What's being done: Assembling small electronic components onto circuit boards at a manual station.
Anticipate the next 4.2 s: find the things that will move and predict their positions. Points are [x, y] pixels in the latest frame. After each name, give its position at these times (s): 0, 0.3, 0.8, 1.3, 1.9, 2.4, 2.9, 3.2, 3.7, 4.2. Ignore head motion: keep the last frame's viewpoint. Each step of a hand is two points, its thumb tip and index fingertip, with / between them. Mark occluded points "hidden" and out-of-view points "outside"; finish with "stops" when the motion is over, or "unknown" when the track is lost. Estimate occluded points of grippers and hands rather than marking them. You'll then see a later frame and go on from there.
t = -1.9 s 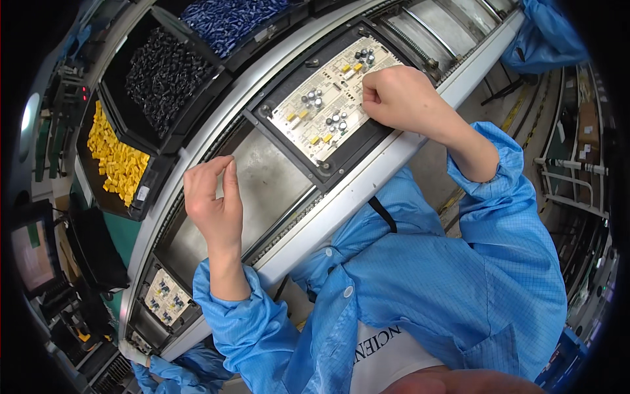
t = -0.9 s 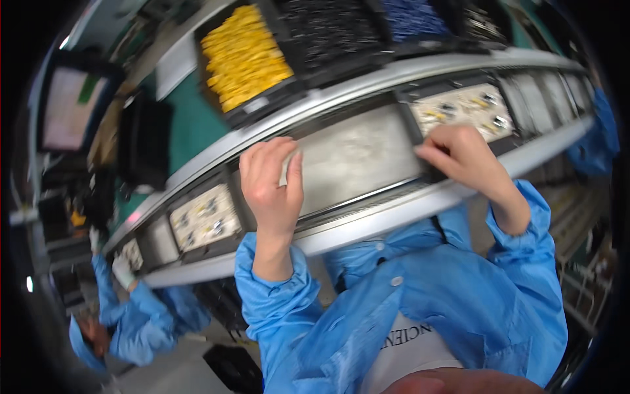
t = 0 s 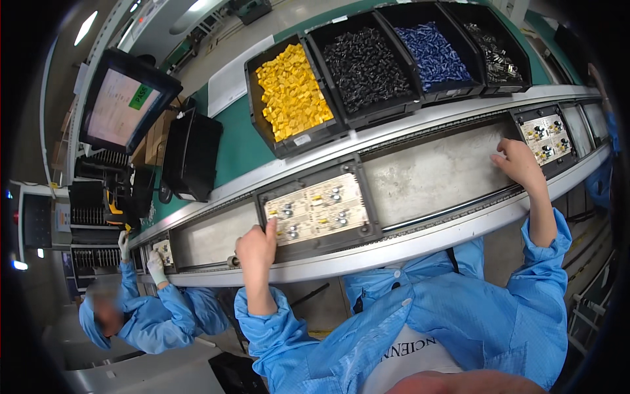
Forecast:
cream circuit board in black carrier: [315, 209] [362, 196] stops
bunch of yellow box capacitors: hidden hidden hidden [286, 101] [276, 89] hidden hidden hidden [344, 154] [355, 146]
left hand: [272, 219]/[261, 238] [294, 166]/[276, 164] [295, 100]/[296, 89] [283, 80]/[280, 81] [264, 78]/[273, 76] [272, 89]/[271, 87] [279, 121]/[280, 95] [291, 131]/[300, 121] [338, 137]/[346, 130] [349, 140]/[354, 133]
right hand: [493, 158]/[499, 150] [425, 144]/[430, 139] [434, 147]/[438, 146] [431, 148]/[435, 149] [434, 149]/[438, 148] [426, 146]/[432, 142] [424, 150]/[431, 144] [424, 150]/[427, 144] [438, 67]/[434, 61] [428, 54]/[426, 47]

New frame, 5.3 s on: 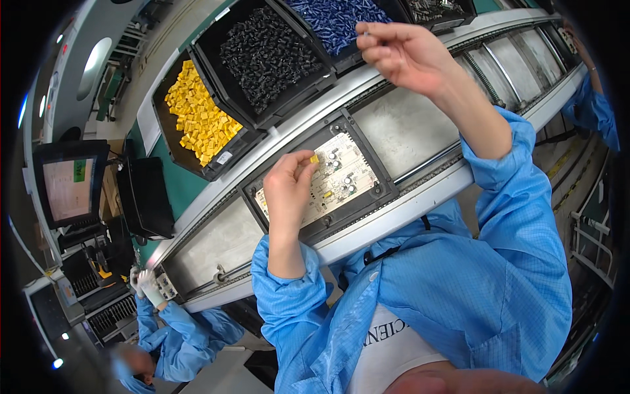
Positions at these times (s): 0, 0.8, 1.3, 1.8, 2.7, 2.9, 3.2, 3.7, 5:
bunch of yellow box capacitors: [314, 160] [323, 165] hidden hidden hidden [288, 147] [288, 146] [296, 143] [337, 154]
small bunch of blue capacitors: [365, 33] [359, 109] [354, 107] [354, 113] [360, 121] [360, 128] [363, 129] [368, 134] hidden
left hand: [312, 165]/[309, 153] [319, 170]/[320, 164] [327, 166]/[326, 162] [329, 163]/[327, 163] [285, 148]/[280, 131] [282, 148]/[283, 131] [293, 144]/[297, 130] [294, 144]/[297, 131] [334, 157]/[335, 147]
right hand: [374, 28]/[360, 31] [358, 99]/[352, 102] [359, 105]/[347, 106] [359, 112]/[348, 113] [362, 121]/[352, 120] [363, 127]/[355, 124] [366, 129]/[363, 126] [373, 130]/[374, 126] [376, 104]/[375, 104]

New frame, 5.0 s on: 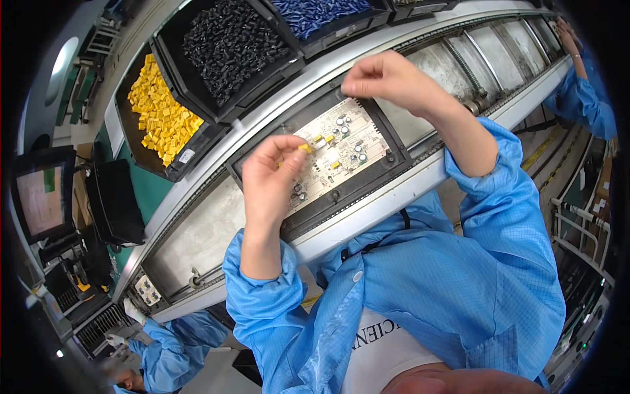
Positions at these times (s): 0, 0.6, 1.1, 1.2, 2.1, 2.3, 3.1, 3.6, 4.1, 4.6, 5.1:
bunch of yellow box capacitors: [305, 148] hidden hidden hidden hidden hidden hidden [276, 142] [217, 163] [218, 169] [230, 193]
small bunch of blue capacitors: hidden [379, 65] [382, 88] [383, 92] [386, 128] [385, 134] hidden hidden hidden hidden [313, 111]
left hand: [302, 152]/[303, 141] [345, 166]/[345, 160] [300, 149]/[301, 135] [272, 148]/[271, 132] [253, 141]/[263, 139] [253, 142]/[263, 140] [278, 142]/[286, 141] [278, 136]/[289, 132] [225, 161]/[223, 148] [224, 170]/[222, 160] [231, 195]/[230, 186]
right hand: [348, 92]/[347, 92] [362, 38]/[343, 54] [350, 85]/[334, 87] [353, 93]/[338, 93] [387, 125]/[392, 127] [391, 132]/[396, 130] [402, 126]/[410, 126] [413, 77]/[420, 95] [344, 128]/[355, 134] [325, 92]/[310, 89] [303, 93]/[311, 112]

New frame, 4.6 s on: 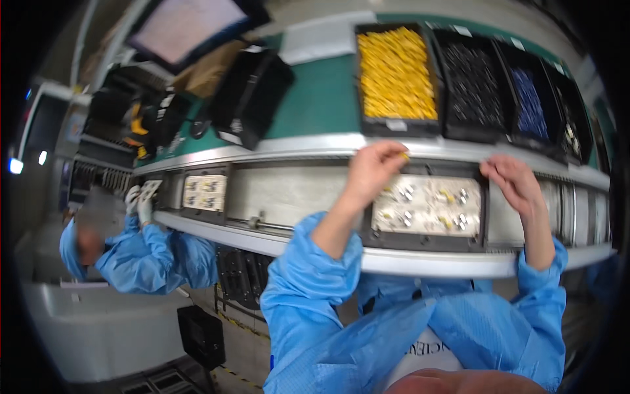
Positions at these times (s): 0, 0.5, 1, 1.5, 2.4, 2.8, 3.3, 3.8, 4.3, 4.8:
bunch of yellow box capacitors: [404, 156] [404, 179] [402, 190] [406, 191] stops
small bunch of blue capacitors: hidden [493, 174] [491, 176] [490, 178] [481, 189] [471, 180] [461, 185] [427, 189] hidden hidden
left hand: [403, 160]/[404, 152] [394, 181]/[398, 175] [390, 192]/[394, 184] [395, 193]/[397, 189] [395, 170]/[396, 168] [390, 99]/[384, 92] [376, 148]/[374, 143] [381, 155]/[380, 149] unknown
right hand: [499, 168]/[490, 158] [496, 160]/[491, 174] [494, 161]/[490, 175] [491, 164]/[487, 177] [482, 175]/[476, 187] [479, 171]/[464, 175] [462, 187]/[457, 180] [433, 192]/[432, 186] [435, 191]/[434, 186] [436, 190]/[437, 187]

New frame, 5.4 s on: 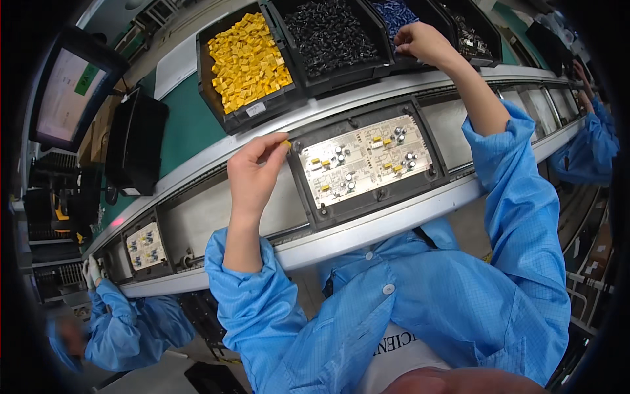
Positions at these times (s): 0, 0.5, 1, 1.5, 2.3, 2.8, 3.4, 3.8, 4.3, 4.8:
yellow box capacitor: [287, 144] [331, 187] [357, 179] stops
small blue capacitor: hidden hidden [406, 62] [375, 121] [373, 162] [372, 170] [375, 168] hidden hidden hidden
left hand: [284, 148]/[282, 137] [313, 193]/[312, 185] [330, 192]/[330, 186] [333, 190]/[333, 186] [311, 153]/[310, 148] [320, 156]/[320, 151] [324, 160]/[322, 155] [333, 173]/[337, 169] [291, 189]/[302, 185] [295, 127]/[304, 124]
right hand: [399, 45]/[397, 39] [403, 25]/[400, 30] [409, 59]/[406, 65] [380, 113]/[369, 117] [378, 162]/[372, 159] [382, 166]/[378, 162] [386, 164]/[383, 160] [387, 165]/[385, 158] [398, 34]/[397, 25] [442, 43]/[442, 37]

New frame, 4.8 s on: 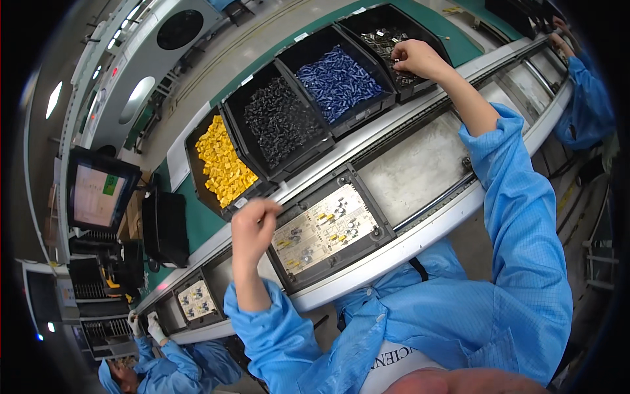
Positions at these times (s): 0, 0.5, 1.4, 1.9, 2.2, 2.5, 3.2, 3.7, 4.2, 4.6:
small silver metal component: hidden [396, 47] [367, 121] [360, 166] [359, 169] [359, 171] [363, 158] [373, 173] hidden hidden
small black cylindrical component: hidden hidden [314, 178] [333, 202] [340, 197] [344, 195] [350, 196] stops
small black cylindrical component: hidden hidden hidden hidden hidden hidden hidden [264, 138] [314, 192] [343, 199]
left hand: [270, 212]/[276, 207] [278, 126]/[276, 119] [311, 181]/[311, 175] [326, 206]/[328, 198] [333, 201]/[334, 194] [336, 199]/[338, 194] [287, 133]/[283, 125] [260, 138]/[264, 134] [308, 195]/[313, 184] [339, 203]/[342, 197]
right hand: [395, 66]/[394, 59] [397, 47]/[394, 48] [378, 113]/[368, 116] [363, 159]/[358, 163] [363, 164]/[358, 166] [361, 167]/[356, 169] [366, 159]/[360, 158] [378, 174]/[382, 172] [390, 172]/[394, 169] [390, 168]/[396, 166]

